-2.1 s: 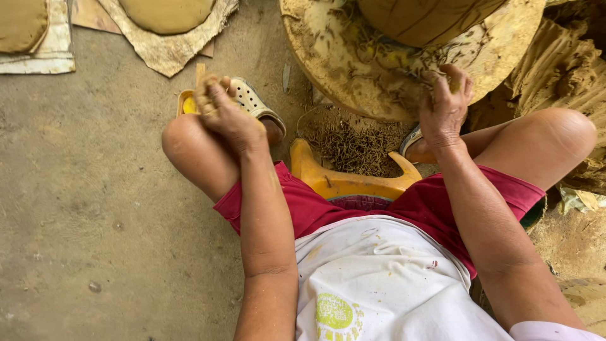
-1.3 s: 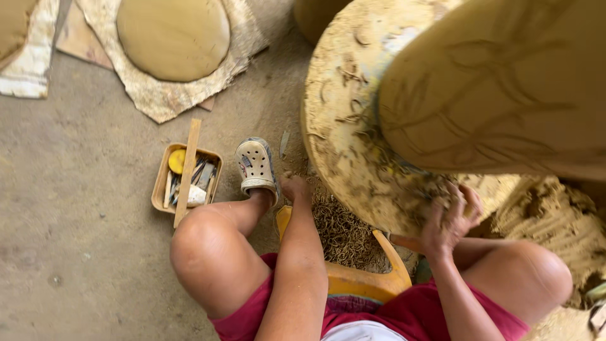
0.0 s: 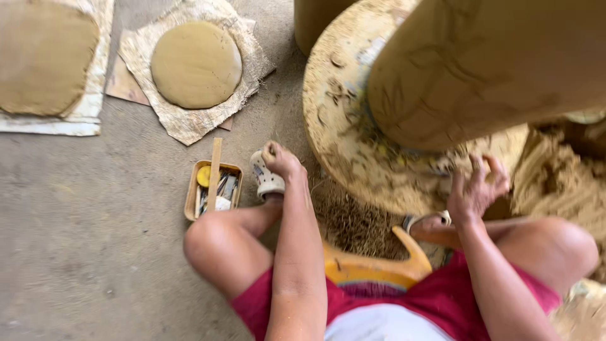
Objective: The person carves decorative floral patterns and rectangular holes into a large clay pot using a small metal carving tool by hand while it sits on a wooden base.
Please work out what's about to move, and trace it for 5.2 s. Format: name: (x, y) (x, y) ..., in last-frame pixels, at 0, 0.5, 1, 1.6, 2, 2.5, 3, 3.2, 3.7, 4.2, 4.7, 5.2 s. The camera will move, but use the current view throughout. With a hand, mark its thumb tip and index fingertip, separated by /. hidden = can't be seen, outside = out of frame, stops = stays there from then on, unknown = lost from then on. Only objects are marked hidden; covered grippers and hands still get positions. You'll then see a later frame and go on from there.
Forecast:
small metal carving knife: (271, 152) (410, 252) (486, 223) (453, 227) (505, 213) (506, 186) (507, 176) (507, 176) (496, 171) (493, 155) (507, 154) (494, 146)
round wooden turntable base: (417, 104) (417, 104) (412, 107) (430, 125) (417, 117) (422, 117) stops
left hand: (273, 142)/(273, 139) (383, 216)/(386, 212) (360, 185)/(360, 174) (393, 200)/(393, 182) (363, 190)/(340, 141) (376, 198)/(351, 151) stops
right hand: (456, 171)/(471, 157) (381, 221)/(378, 215) (450, 194)/(442, 190) (424, 199)/(420, 201) (459, 183)/(460, 193) (461, 171)/(463, 171) (460, 165)/(461, 164) (461, 163)/(463, 162) (456, 160)/(453, 163) (463, 159)/(463, 151) (466, 160)/(472, 148) (463, 152)/(474, 132)

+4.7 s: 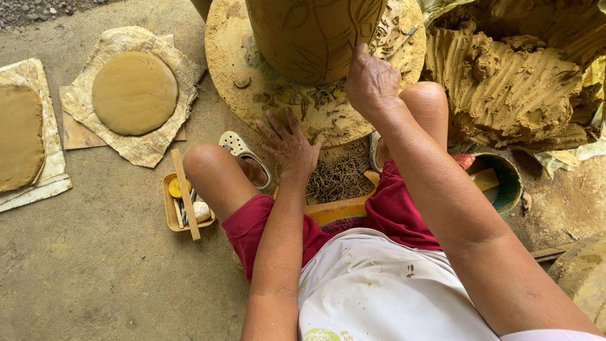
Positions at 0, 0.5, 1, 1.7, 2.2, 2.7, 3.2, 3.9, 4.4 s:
small metal carving knife: (357, 44) (356, 45) (356, 50) (350, 52) (352, 57) (351, 59) (346, 60) (346, 79) (342, 75)
left hand: (325, 138)/(286, 109) (325, 138)/(286, 110) (317, 113)/(270, 90) (324, 38)/outside (326, 39)/outside (328, 39)/outside (326, 40)/(246, 0) (328, 42)/(247, 0) (329, 45)/(247, 1)
right hand: (364, 72)/(364, 61) (362, 69)/(365, 51) (366, 73)/(364, 70) (358, 66)/(363, 74) (367, 76)/(366, 68) (356, 76)/(358, 73) (360, 80)/(360, 74) (350, 85)/(347, 91) (349, 88)/(350, 89)

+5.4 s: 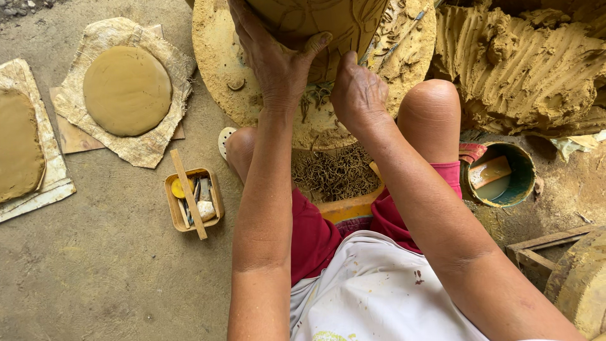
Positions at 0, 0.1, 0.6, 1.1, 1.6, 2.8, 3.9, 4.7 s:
small metal carving knife: (342, 56) (341, 56) (342, 56) (341, 61) (341, 67) (341, 74) (345, 82) (353, 77)
left hand: (328, 39)/outside (328, 38)/outside (328, 37)/outside (322, 69)/(264, 68) (372, 104)/(320, 77) (374, 112)/(317, 76) (381, 116)/(326, 82) (393, 113)/(351, 80)
right hand: (348, 81)/(351, 72) (348, 80)/(350, 71) (354, 84)/(356, 75) (346, 81)/(351, 71) (337, 89)/(343, 81) (335, 89)/(341, 87) (341, 93)/(348, 96) (353, 88)/(352, 99)

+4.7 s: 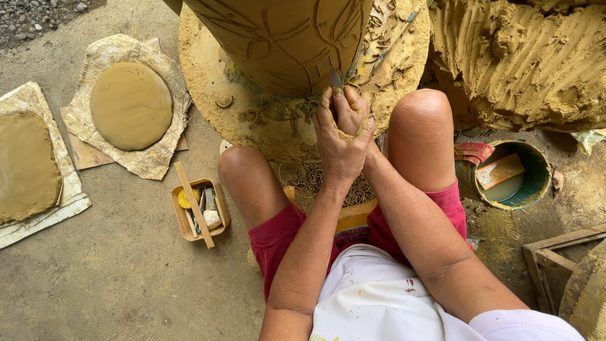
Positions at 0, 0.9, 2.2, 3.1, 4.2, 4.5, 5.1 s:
large carved clay pot: (287, 43) (287, 43) (287, 43) (287, 43) (280, 36) (282, 36) (269, 35)
left hand: (374, 120)/(329, 89) (361, 122)/(316, 97) (368, 117)/(320, 84) (363, 132)/(325, 102) (262, 54)/(196, 30) (263, 53)/(198, 29) (166, 34)/outside
right hand: (336, 94)/(337, 105) (321, 107)/(326, 105) (323, 98)/(330, 96) (330, 99)/(338, 108) (342, 83)/(340, 93) (342, 84)/(340, 93) (336, 81)/(335, 85)

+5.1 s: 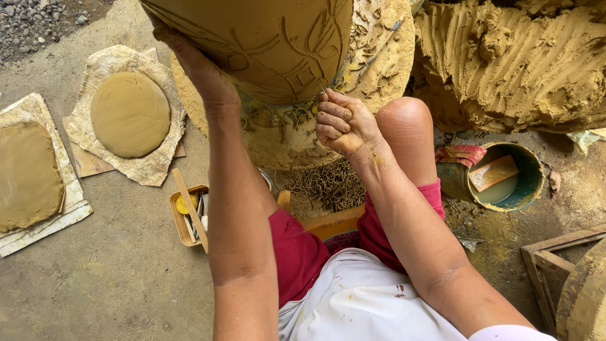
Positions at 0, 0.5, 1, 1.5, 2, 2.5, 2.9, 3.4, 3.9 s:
small metal carving knife: (324, 91) (317, 80) (323, 85) (323, 81) (316, 81) (317, 81) (316, 79) (307, 76) (296, 80)
left hand: (162, 50)/(153, 14) (162, 56)/(160, 17) (174, 45)/(164, 14) (175, 44)/(173, 20) (179, 46)/(172, 22) (182, 46)/(171, 23) (185, 46)/(171, 24) (180, 48)/(163, 19) (180, 46)/(160, 17)
right hand: (331, 89)/(329, 94) (323, 76)/(329, 83) (333, 86)/(333, 97) (328, 86)/(326, 104) (321, 85)/(320, 102) (323, 86)/(322, 102) (322, 82)/(321, 99) (308, 78)/(313, 95) (297, 76)/(301, 95)

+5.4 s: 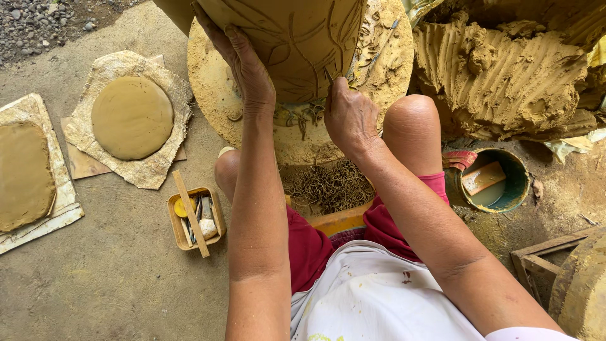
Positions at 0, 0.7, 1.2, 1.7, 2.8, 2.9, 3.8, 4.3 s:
large carved clay pot: (286, 45) (287, 52) (294, 57) (286, 61) (284, 45) stops
left hand: (230, 42)/(198, 14) (234, 40)/(201, 20) (258, 67)/(225, 42) (268, 67)/(223, 47) (202, 12)/outside (202, 11)/outside outside outside
right hand: (334, 90)/(340, 101) (339, 88)/(340, 95) (348, 92)/(349, 87) (346, 92)/(349, 81) (341, 86)/(338, 97) (341, 86)/(338, 97) (337, 85)/(335, 88) (336, 75)/(336, 78)

